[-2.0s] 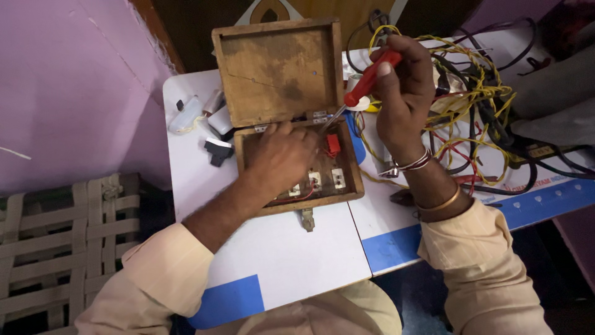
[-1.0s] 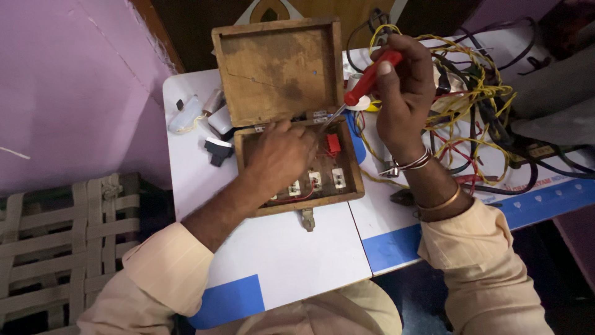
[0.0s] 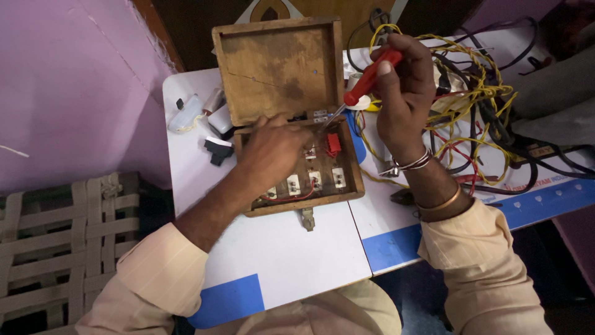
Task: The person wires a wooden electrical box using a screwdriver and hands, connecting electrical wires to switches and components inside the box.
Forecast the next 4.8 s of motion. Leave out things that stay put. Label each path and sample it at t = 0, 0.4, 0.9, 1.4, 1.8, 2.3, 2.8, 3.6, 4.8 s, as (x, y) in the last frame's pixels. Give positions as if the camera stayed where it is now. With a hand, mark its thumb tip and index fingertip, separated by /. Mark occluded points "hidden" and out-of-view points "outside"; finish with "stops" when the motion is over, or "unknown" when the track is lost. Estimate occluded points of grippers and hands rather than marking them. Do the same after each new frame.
red-handled screwdriver: (358, 91) (359, 91) (360, 92) (361, 89) (363, 88) (363, 89) (362, 88) (352, 95) (317, 126)
left hand: (299, 145)/(308, 140) (296, 143)/(306, 141) (303, 144)/(308, 141) (303, 145)/(306, 140) (301, 144)/(307, 139) (306, 139)/(307, 133) (299, 143)/(305, 132) (252, 173)/(254, 163) (252, 188)/(263, 176)
right hand: (385, 64)/(389, 46) (385, 65)/(391, 46) (387, 67)/(393, 43) (388, 63)/(394, 45) (392, 60)/(396, 42) (391, 62)/(397, 43) (391, 61)/(396, 44) (377, 70)/(389, 47) (335, 109)/(336, 75)

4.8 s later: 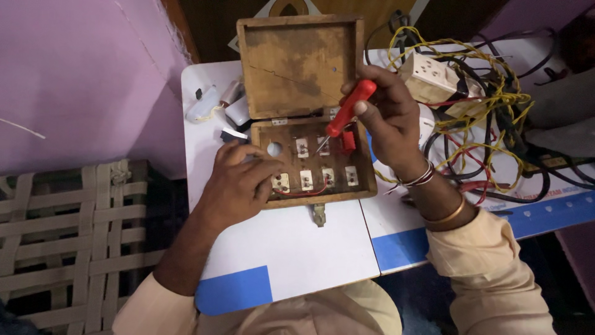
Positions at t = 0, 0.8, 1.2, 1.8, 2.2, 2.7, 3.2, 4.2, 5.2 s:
red-handled screwdriver: (339, 121) (337, 124) (327, 133) (312, 140) (313, 139) (328, 118) (379, 82) stops
left hand: (268, 180)/(281, 169) (278, 178)/(281, 167) (264, 200)/(268, 192) (271, 192)/(273, 189) (267, 186)/(271, 182) (263, 181)/(266, 170) (260, 170)/(271, 162) (270, 170)/(275, 173) (297, 147)/(305, 124)
right hand: (359, 105)/(362, 71) (355, 109)/(359, 77) (342, 127)/(342, 93) (313, 154)/(316, 107) (313, 152)/(320, 103) (334, 120)/(360, 69) (388, 80)/(440, 42) (386, 79)/(437, 41) (386, 82)/(435, 43)

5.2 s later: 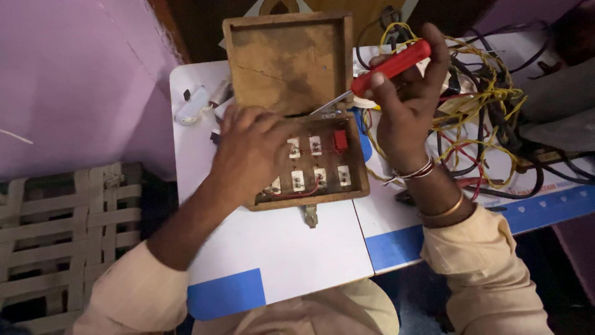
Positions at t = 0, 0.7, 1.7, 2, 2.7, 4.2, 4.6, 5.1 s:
red-handled screwdriver: (369, 80) (338, 105) (379, 133) (376, 137) (374, 138) (375, 149) (374, 156) (365, 150)
left hand: (287, 147)/(295, 123) (294, 151)/(291, 141) (338, 180)/(351, 160) (353, 170)/(350, 160) (352, 170)/(352, 160) (333, 191)/(343, 169) (328, 190)/(340, 167) (329, 189)/(346, 162)
right hand: (375, 80)/(424, 39) (359, 90)/(372, 64) (392, 129)/(396, 85) (390, 131)/(390, 90) (382, 137)/(384, 100) (378, 155)/(379, 123) (385, 165)/(377, 138) (375, 157)/(373, 132)

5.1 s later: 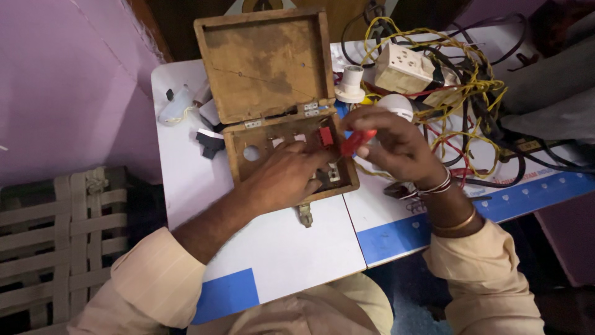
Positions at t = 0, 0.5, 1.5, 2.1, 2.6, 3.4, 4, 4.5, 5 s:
red-handled screwdriver: (351, 145) (396, 108) (396, 109) (380, 107) (316, 135) (352, 100) (341, 113) (316, 138) (316, 141)
left hand: (317, 186)/(333, 158) (326, 173)/(328, 173) (336, 175)/(336, 167) (276, 141)/(276, 132) (275, 127)/(277, 121) (262, 140)/(273, 129) (265, 139)/(279, 119) (258, 125)/(258, 118) (269, 132)/(263, 122)
right hand: (362, 152)/(358, 127) (419, 91)/(444, 66) (419, 92)/(443, 66) (407, 93)/(433, 80) (335, 144)/(335, 138) (361, 113)/(344, 113) (350, 126)/(336, 120) (328, 151)/(317, 126) (322, 153)/(313, 128)

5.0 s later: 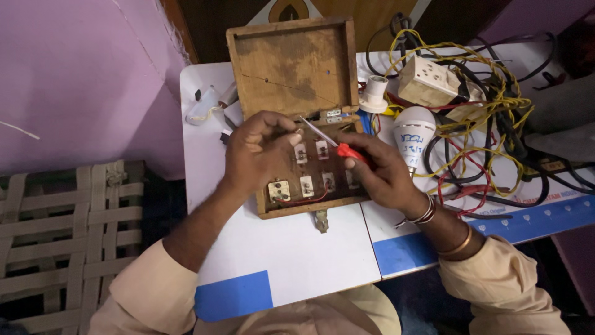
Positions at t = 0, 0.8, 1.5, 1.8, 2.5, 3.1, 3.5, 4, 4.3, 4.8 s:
red-handled screwdriver: (343, 150) (343, 151) (336, 155) (333, 157) (319, 156) (309, 149) (314, 144) (310, 143) (312, 139) (308, 136)
left hand: (297, 139)/(293, 129) (295, 136)/(294, 125) (289, 129)/(291, 122) (289, 129)/(293, 128) (276, 120)/(284, 122) (280, 117)/(285, 120) (279, 112)/(283, 119) (280, 113)/(289, 117) (273, 115)/(285, 119) (275, 111)/(288, 118)
right hand: (348, 162)/(340, 137) (349, 162)/(343, 141) (348, 166)/(333, 142) (347, 165)/(328, 144) (327, 178)/(316, 146) (317, 179)/(309, 141) (319, 173)/(314, 135) (316, 171)/(310, 132) (322, 176)/(313, 132) (319, 172)/(309, 129)

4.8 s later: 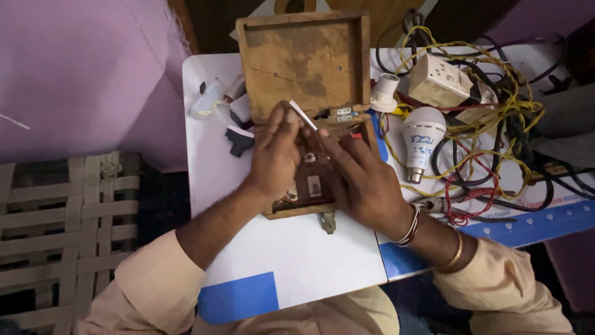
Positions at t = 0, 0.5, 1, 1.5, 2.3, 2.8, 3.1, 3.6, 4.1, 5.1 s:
red-handled screwdriver: (324, 139) (330, 129) (311, 138) (330, 142) (328, 149) (330, 146) (331, 147) (330, 144) (329, 145) (334, 149)
left hand: (290, 111)/(303, 120) (317, 133)/(318, 135) (306, 122)/(320, 123) (326, 151)/(339, 126) (326, 153)/(340, 129) (329, 148)/(344, 124) (328, 152)/(344, 128) (329, 146)/(342, 124) (325, 150)/(340, 125) (330, 156)/(348, 129)
right hand: (333, 176)/(327, 132) (329, 144)/(326, 124) (324, 155)/(317, 149) (362, 136)/(362, 128) (349, 140)/(353, 135) (351, 139)/(356, 141) (353, 138)/(359, 136) (346, 144)/(349, 141) (351, 135)/(356, 130) (359, 118)/(364, 112)

